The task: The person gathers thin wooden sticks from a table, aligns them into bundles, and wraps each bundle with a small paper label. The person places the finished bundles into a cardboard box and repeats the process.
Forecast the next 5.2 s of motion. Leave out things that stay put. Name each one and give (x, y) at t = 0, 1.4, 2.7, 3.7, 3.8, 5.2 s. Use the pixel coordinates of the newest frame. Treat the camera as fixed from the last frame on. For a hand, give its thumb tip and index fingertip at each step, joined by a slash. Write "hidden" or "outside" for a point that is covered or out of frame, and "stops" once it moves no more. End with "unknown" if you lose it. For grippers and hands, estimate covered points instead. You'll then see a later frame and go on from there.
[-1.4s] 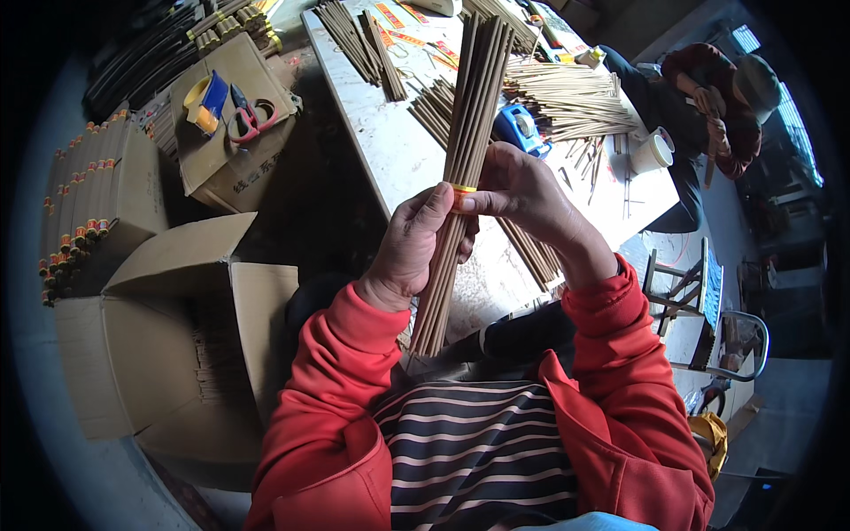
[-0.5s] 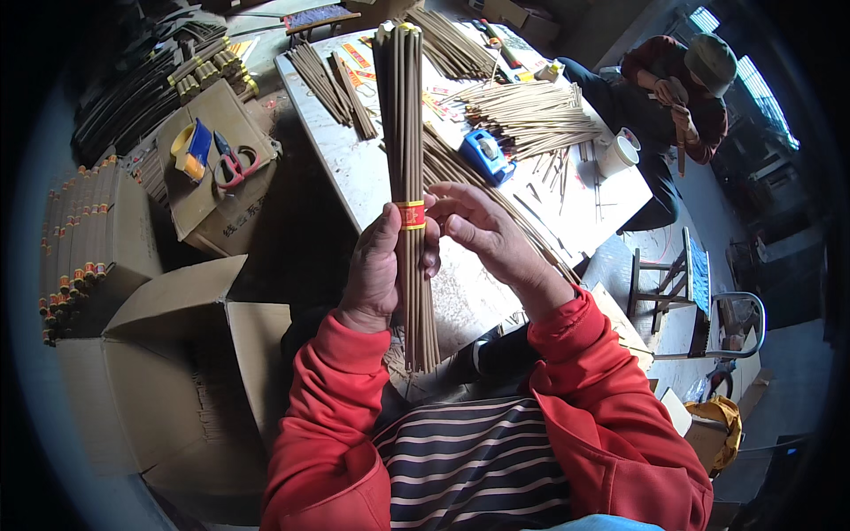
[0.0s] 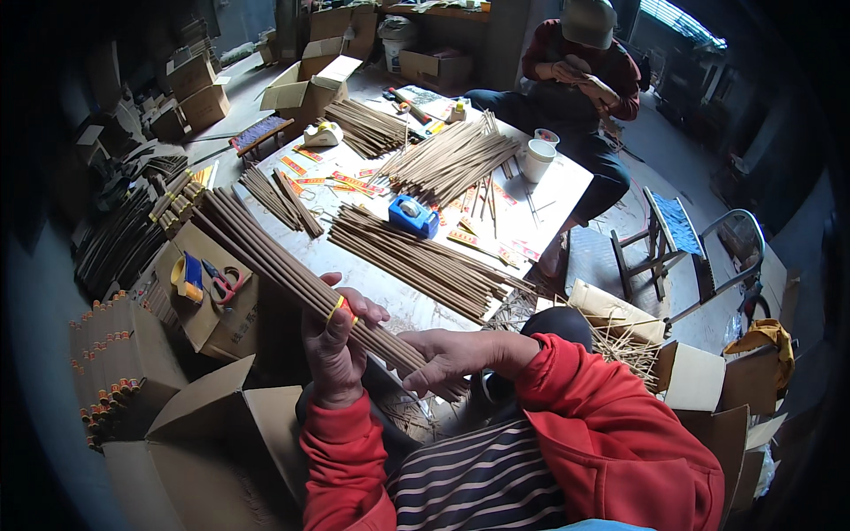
bundle of thin wooden sticks: (325, 303) (398, 374) (384, 269) (377, 299) (383, 309) (379, 280)
left hand: (339, 318)/(338, 275) (296, 259)/(287, 221) (429, 171)/(381, 104) (370, 187)/(318, 112) (373, 196)/(321, 114) (400, 188)/(351, 169)
right hand: (404, 387)/(392, 368) (405, 409)/(405, 391) (364, 321)/(347, 280) (366, 345)/(356, 306) (371, 356)/(358, 313) (353, 301)/(350, 278)

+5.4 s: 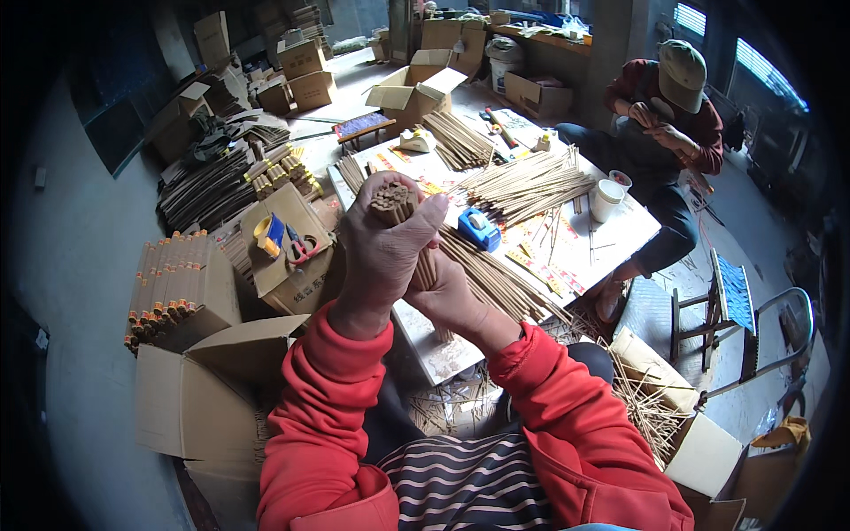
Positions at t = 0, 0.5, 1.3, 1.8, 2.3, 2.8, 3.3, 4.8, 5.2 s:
bundle of thin wooden sticks: (421, 265) (417, 252) (422, 262) (422, 267) (417, 422) (440, 408) (434, 384) (450, 383) (429, 365)
red and yellow paper label: hidden hidden hidden hidden hidden hidden (530, 255) (555, 232) (538, 274)
left hand: (447, 199)/(426, 189) (423, 193)/(408, 185) (434, 213)/(426, 216) (469, 243)/(453, 239) (489, 384)/(490, 374) (486, 392)/(478, 392) (476, 372)/(468, 374) (488, 374)/(480, 377) (493, 331)/(479, 330)
right hand: (403, 284)/(407, 261) (397, 277)/(402, 254) (396, 277)/(403, 244) (397, 321)/(399, 256) (469, 327)/(484, 304) (473, 323)/(477, 333) (536, 258)/(545, 257) (550, 220)/(548, 221) (542, 272)/(537, 278)

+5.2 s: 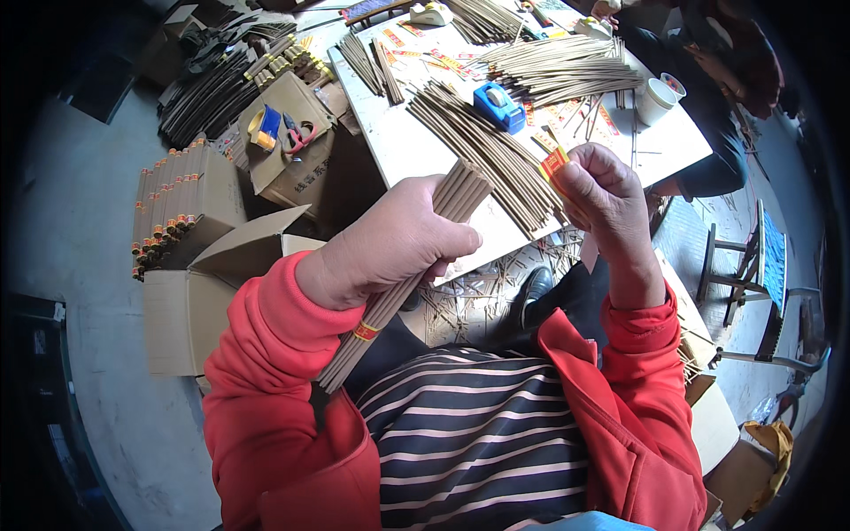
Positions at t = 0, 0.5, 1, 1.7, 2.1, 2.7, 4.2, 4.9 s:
bundle of thin wooden sticks: (401, 281) (392, 317) (413, 322) (426, 310) (435, 301) (434, 300) (453, 299) (486, 309)
red and yellow paper label: (558, 169) (463, 233) (470, 238) (472, 242) (476, 240) (477, 245) (491, 249) (519, 279)
left hand: (489, 240)/(472, 237) (470, 263)/(478, 248) (485, 274)/(489, 267) (493, 282)/(496, 273) (470, 248)/(497, 264) (453, 222)/(483, 261) (477, 238)/(483, 221) (507, 269)/(481, 223)
right hand: (563, 166)/(555, 174) (470, 239)/(478, 240) (467, 237)/(500, 230) (474, 240)/(491, 219) (476, 248)/(493, 216) (477, 254)/(490, 213) (495, 260)/(500, 260) (521, 294)/(505, 269)

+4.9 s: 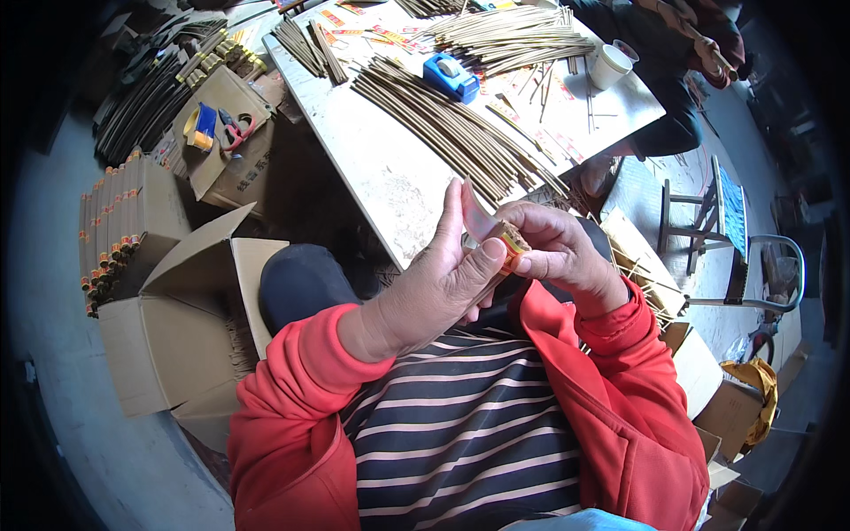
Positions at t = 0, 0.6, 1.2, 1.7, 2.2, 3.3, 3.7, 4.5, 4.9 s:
bundle of thin wooden sticks: (478, 285) (483, 300) (459, 315) (456, 312) (445, 303) (430, 292) (431, 294) (431, 272) (280, 97)
red and yellow paper label: (510, 250) (520, 261) (503, 266) (506, 282) (498, 262) (478, 228) (479, 226) (473, 194) (227, 4)
left hand: (503, 240)/(455, 194) (518, 248)/(514, 251) (493, 266)/(508, 275) (475, 238)/(508, 275) (480, 234)/(494, 261) (460, 222)/(482, 243) (453, 209)/(489, 240) (474, 192)/(482, 205) (175, 23)/outside
right hand: (517, 265)/(493, 240) (523, 275)/(505, 246) (517, 260)/(503, 251) (526, 285)/(514, 280) (580, 196)/(516, 204) (490, 247)/(501, 237) (493, 245)/(478, 188) (494, 205)/(466, 152) (478, 73)/(476, 72)

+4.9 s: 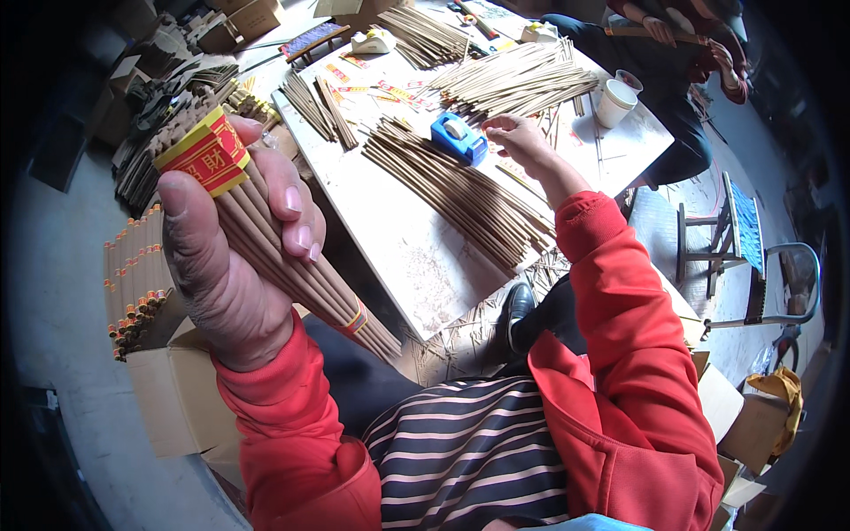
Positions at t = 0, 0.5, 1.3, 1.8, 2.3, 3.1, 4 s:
bundle of thin wooden sticks: (286, 259) (314, 231) (314, 243) (347, 307) (380, 356) (394, 352) (409, 347)
red and yellow paper label: (207, 157) (294, 193) (304, 203) (359, 202) (409, 237) (419, 239) (432, 251)
left hand: (161, 192)/(256, 125) (264, 199)/(307, 171) (279, 209)/(319, 185) (355, 204)/(373, 203) (433, 260)/(437, 240) (442, 265)/(442, 243) (387, 243)/(454, 253)
right hand: (485, 132)/(483, 130) (478, 141)/(480, 141) (498, 153)/(499, 157) (421, 228)/(418, 210) (448, 262)/(446, 245) (439, 251)/(467, 207) (452, 256)/(460, 233)

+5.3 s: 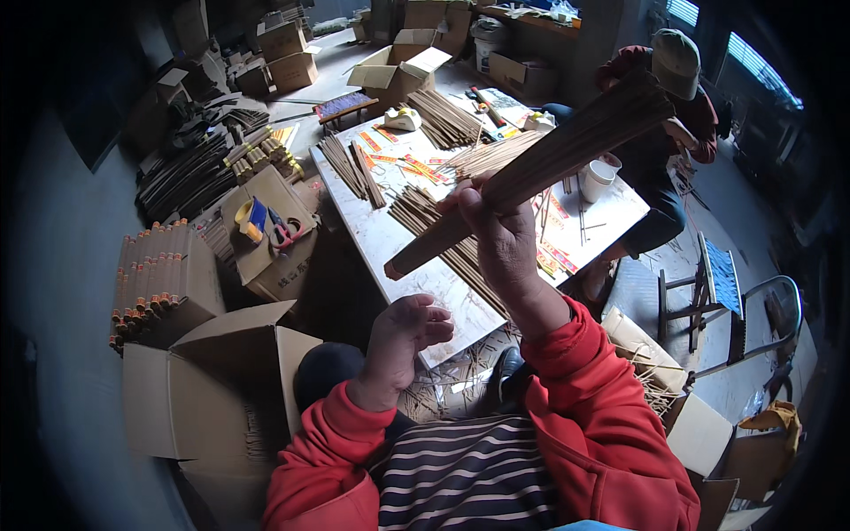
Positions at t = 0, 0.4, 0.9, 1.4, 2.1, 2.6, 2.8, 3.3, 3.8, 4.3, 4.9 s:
bundle of thin wooden sticks: (518, 183) (435, 224) (412, 282) (416, 282) (435, 249) (436, 253) (428, 244) (427, 246) (422, 249) (405, 232) (406, 427)
red and yellow paper label: (394, 269) (432, 304) (477, 404) (486, 387) (451, 341) hidden hidden hidden hidden hidden hidden
left hand: (398, 292)/(412, 287) (417, 252)/(374, 205) (371, 167)/(377, 150) (373, 164)/(365, 136) (460, 175)/(442, 109) (468, 198)/(400, 138) (465, 198)/(421, 135) (457, 203)/(419, 133) (451, 204)/(434, 202) (451, 202)/(437, 204) (474, 390)/(474, 381)
right hand: (467, 204)/(463, 193) (416, 266)/(417, 246) (408, 325)/(413, 321) (408, 323)/(419, 320) (395, 275)/(393, 249) (393, 267)/(397, 233) (389, 261)/(391, 218) (394, 269)/(391, 224) (385, 266)/(391, 213) (391, 287)/(387, 207) (446, 348)/(453, 337)

